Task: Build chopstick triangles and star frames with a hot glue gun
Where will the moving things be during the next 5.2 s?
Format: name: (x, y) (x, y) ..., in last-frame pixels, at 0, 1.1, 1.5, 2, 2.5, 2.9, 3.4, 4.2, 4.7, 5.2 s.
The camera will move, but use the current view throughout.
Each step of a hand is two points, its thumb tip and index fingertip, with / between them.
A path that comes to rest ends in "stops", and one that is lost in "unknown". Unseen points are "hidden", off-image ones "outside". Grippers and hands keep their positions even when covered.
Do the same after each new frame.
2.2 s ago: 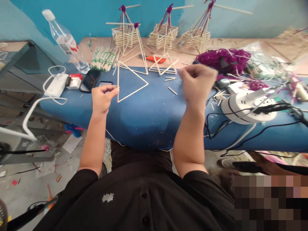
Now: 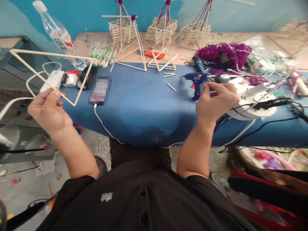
wooden chopstick triangle: (59, 71) (132, 96) (135, 93) (135, 93) (138, 103) (144, 108) (149, 92) (143, 101) (147, 102) (146, 102)
left hand: (62, 93)/(60, 90) (121, 104)/(119, 103) (122, 101)/(120, 98) (144, 109)/(145, 102) (137, 105)/(140, 105) (133, 102)/(136, 102) (128, 109)/(128, 108) (137, 113)/(134, 114) (131, 113)/(131, 117) (141, 120)/(140, 120)
right hand: (203, 86)/(201, 85) (150, 101)/(154, 90) (152, 98)/(163, 90) (150, 100)/(161, 92) (147, 105)/(155, 92) (151, 100)/(151, 104) (166, 88)/(163, 90) (154, 99)/(157, 84) (163, 95)/(159, 94) (163, 100)/(160, 98)

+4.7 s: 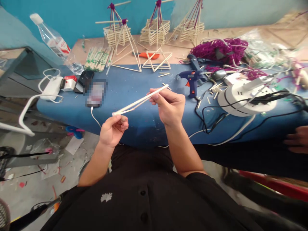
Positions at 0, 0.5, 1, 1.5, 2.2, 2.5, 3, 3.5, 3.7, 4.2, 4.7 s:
wooden chopstick triangle: (138, 103) (137, 103) (137, 108) (139, 109) (139, 111) (139, 112) (144, 96) (155, 89) stops
left hand: (123, 114)/(125, 118) (135, 121)/(134, 121) (135, 125)/(134, 124) (135, 126)/(134, 128) (136, 127)/(134, 130) (136, 127)/(134, 130) (121, 107)/(123, 112) (94, 82)/(84, 74) (95, 82)/(83, 74) (76, 82)/(67, 67) unknown
right hand: (151, 95)/(149, 94) (151, 100)/(150, 98) (163, 94)/(161, 93) (164, 97)/(162, 95) (160, 99)/(158, 100) (155, 102)/(153, 101) (158, 92)/(158, 94) (166, 85)/(167, 88) (166, 85)/(167, 88) (166, 87)/(166, 90) (165, 87)/(166, 90)

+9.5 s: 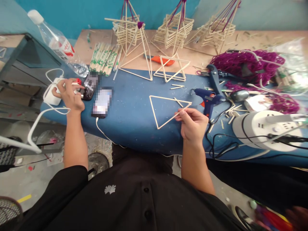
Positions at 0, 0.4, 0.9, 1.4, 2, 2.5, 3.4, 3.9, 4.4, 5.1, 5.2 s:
left hand: (83, 91)/(78, 80) (82, 91)/(77, 77) (80, 92)/(77, 80) (82, 94)/(80, 79) (85, 93)/(75, 75) (83, 90)/(78, 79) (84, 86)/(80, 72) unknown

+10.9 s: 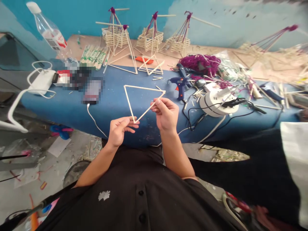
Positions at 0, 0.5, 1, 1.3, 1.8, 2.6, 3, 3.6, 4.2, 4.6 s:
wooden chopstick triangle: (141, 101) (138, 108) (138, 107) (137, 107) (131, 111) (130, 116) (132, 117) (137, 63) (136, 54) (142, 50)
left hand: (131, 116)/(136, 118) (136, 121)/(135, 120) (137, 120)/(136, 119) (135, 119)/(136, 120) (139, 124)/(136, 119) (137, 129)/(135, 129) (138, 131)/(135, 134) (140, 83)/(136, 84) (134, 70)/(131, 60) (133, 71)/(130, 51)
right hand: (154, 98)/(154, 100) (153, 107)/(152, 106) (151, 105)/(151, 104) (149, 106)/(149, 105) (143, 109)/(143, 108) (150, 106)/(150, 102) (152, 109)/(152, 105) (163, 62)/(162, 58) (151, 62)/(159, 61) (155, 63)/(161, 57)

